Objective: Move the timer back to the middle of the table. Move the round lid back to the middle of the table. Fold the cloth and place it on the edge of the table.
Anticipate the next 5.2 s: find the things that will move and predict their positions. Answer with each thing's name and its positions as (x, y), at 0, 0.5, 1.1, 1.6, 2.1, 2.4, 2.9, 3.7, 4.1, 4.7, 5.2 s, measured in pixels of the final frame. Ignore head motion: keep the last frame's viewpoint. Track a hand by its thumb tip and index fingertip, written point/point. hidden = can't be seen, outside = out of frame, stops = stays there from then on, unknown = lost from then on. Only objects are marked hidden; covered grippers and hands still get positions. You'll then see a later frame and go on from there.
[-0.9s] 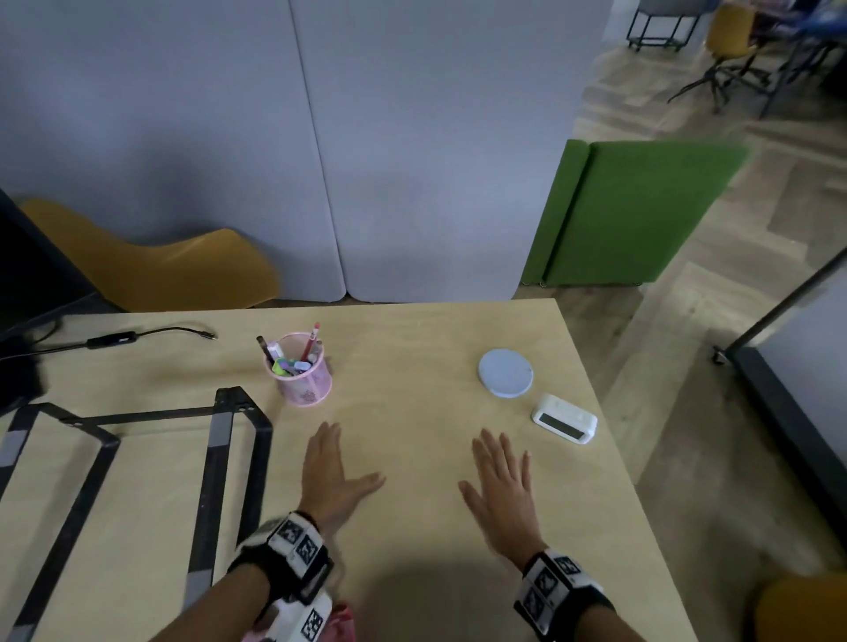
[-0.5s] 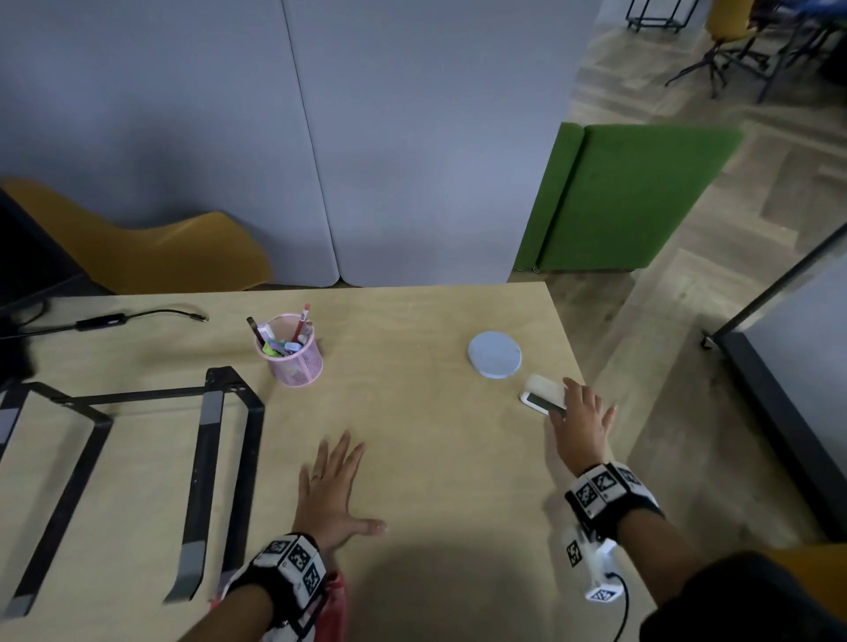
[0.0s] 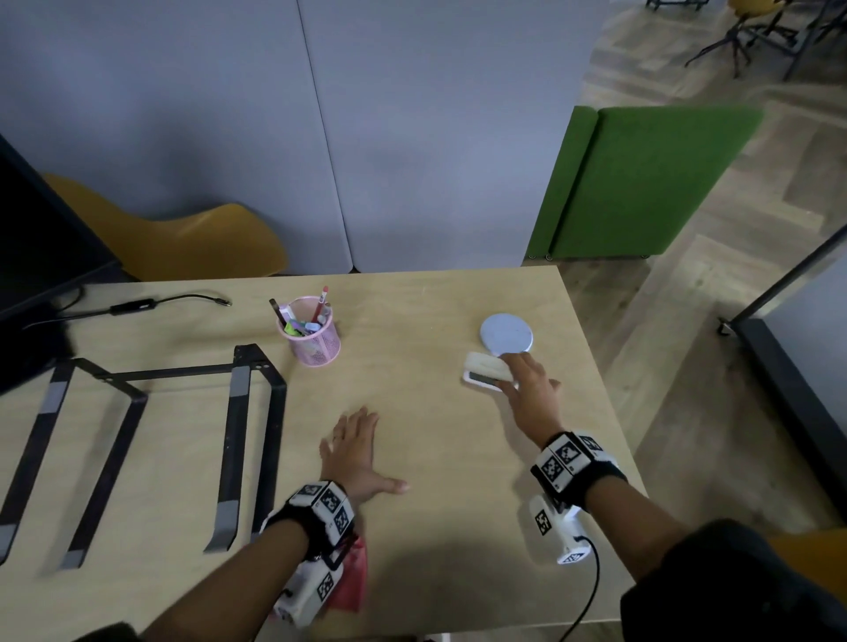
white digital timer: (491, 373) (415, 385) (348, 383) stops
round pale blue lid: (507, 335) (507, 335) (507, 335) (507, 335) (507, 335) (501, 333) (482, 347) (398, 426) (358, 470) (354, 487) (354, 487)
pink-red cloth: (341, 577) (341, 577) (341, 577) (341, 577) (341, 577) (341, 577) (341, 577) (341, 577) (341, 577) (341, 577) outside
left hand: (409, 485)/(377, 410) (410, 387)/(409, 372) (332, 388)/(344, 376) (400, 442)/(400, 389) (421, 513)/(422, 427) (420, 510)/(422, 426) (420, 508)/(421, 425) (396, 430)/(397, 428) (346, 474)/(336, 465) (337, 496)/(321, 478) (277, 581)/(290, 533)
right hand: (505, 382)/(500, 363) (421, 388)/(419, 366) (447, 490)/(470, 433) (456, 469)/(472, 422) (490, 361)/(514, 325) (481, 348)/(505, 318) (462, 361)/(482, 329) (379, 464)/(404, 395) (419, 569)/(440, 478) (419, 566)/(438, 489) (314, 596)/(357, 542)

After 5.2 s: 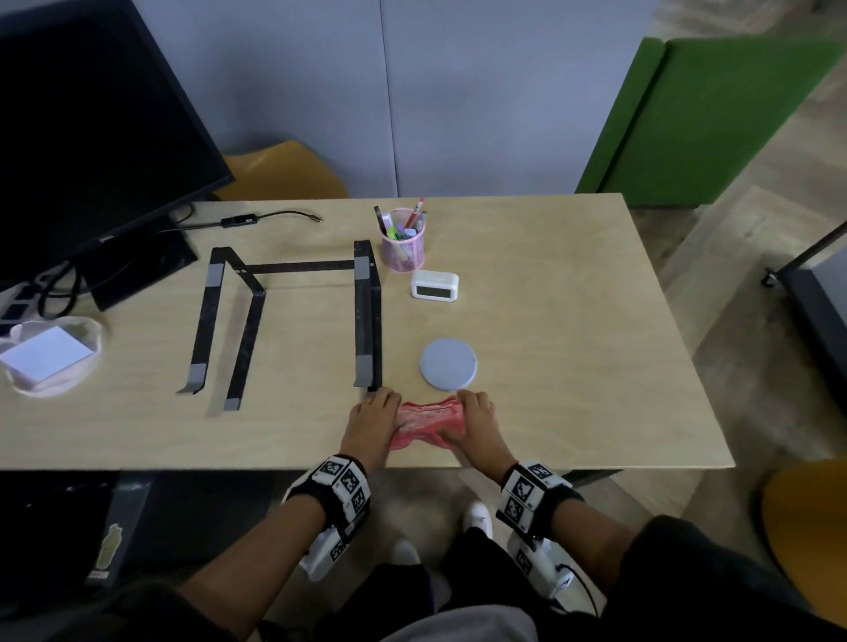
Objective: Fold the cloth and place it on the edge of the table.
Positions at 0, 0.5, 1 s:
pink-red cloth: (427, 422) (432, 430) (599, 400)
left hand: (394, 425)/(401, 394) (412, 425)/(406, 416) (566, 413)/(558, 398)
right hand: (432, 429)/(455, 402) (450, 427)/(462, 418) (605, 408)/(607, 393)

